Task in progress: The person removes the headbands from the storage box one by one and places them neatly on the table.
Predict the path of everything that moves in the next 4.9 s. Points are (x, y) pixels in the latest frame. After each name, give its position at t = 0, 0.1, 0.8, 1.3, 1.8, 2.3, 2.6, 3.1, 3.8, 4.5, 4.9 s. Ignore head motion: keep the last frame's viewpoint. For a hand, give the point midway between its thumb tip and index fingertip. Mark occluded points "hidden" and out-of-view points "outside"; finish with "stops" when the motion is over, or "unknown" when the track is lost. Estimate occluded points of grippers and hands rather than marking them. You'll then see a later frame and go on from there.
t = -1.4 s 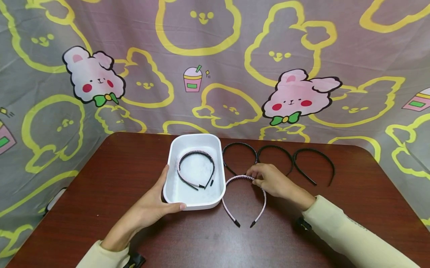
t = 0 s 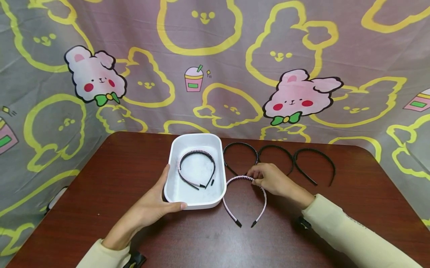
right hand: (250, 180) (250, 180) (249, 162) (244, 156) (234, 154) (225, 151) (219, 150) (206, 147) (195, 145) stops

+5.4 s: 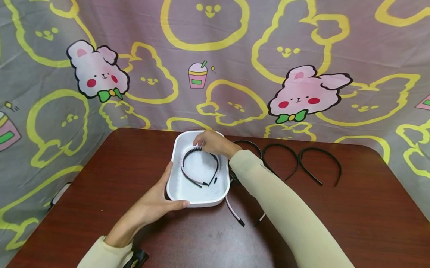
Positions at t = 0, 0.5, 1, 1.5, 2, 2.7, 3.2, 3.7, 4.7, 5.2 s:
pink headband with black tips: (200, 165) (199, 166) (199, 166) (197, 163) (198, 159) (206, 154) (227, 153) (251, 160) (282, 188) (292, 199)
right hand: (198, 147) (199, 147) (199, 146) (198, 144) (199, 140) (208, 134) (228, 132) (252, 139) (284, 166) (293, 176)

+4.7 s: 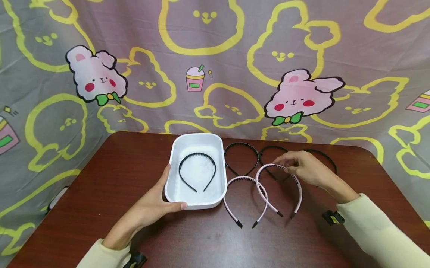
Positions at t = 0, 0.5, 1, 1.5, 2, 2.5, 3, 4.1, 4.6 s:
pink headband with black tips: (279, 188) (288, 200) (292, 205) stops
right hand: (280, 167) (289, 177) (292, 181) (292, 183) (291, 184) (291, 184) (290, 183) (293, 169) (278, 159)

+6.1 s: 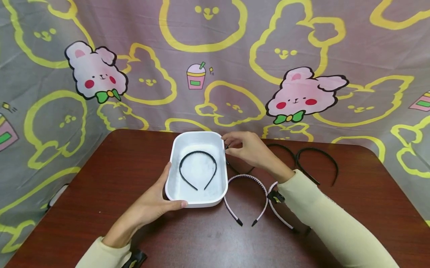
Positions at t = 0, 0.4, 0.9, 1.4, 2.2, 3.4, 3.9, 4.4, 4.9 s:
right hand: (223, 146) (211, 144) (199, 147) (195, 150) (194, 150) (199, 151) (197, 150) (195, 149) (198, 144)

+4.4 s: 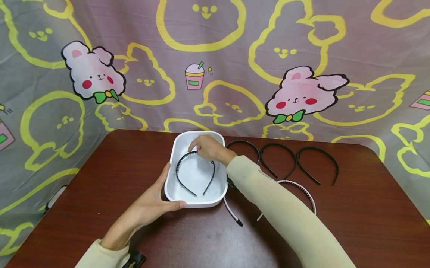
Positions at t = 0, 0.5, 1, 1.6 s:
black toothed headband: (196, 172) (197, 167) (207, 162) (223, 160)
right hand: (194, 150) (197, 145) (206, 141) (222, 139)

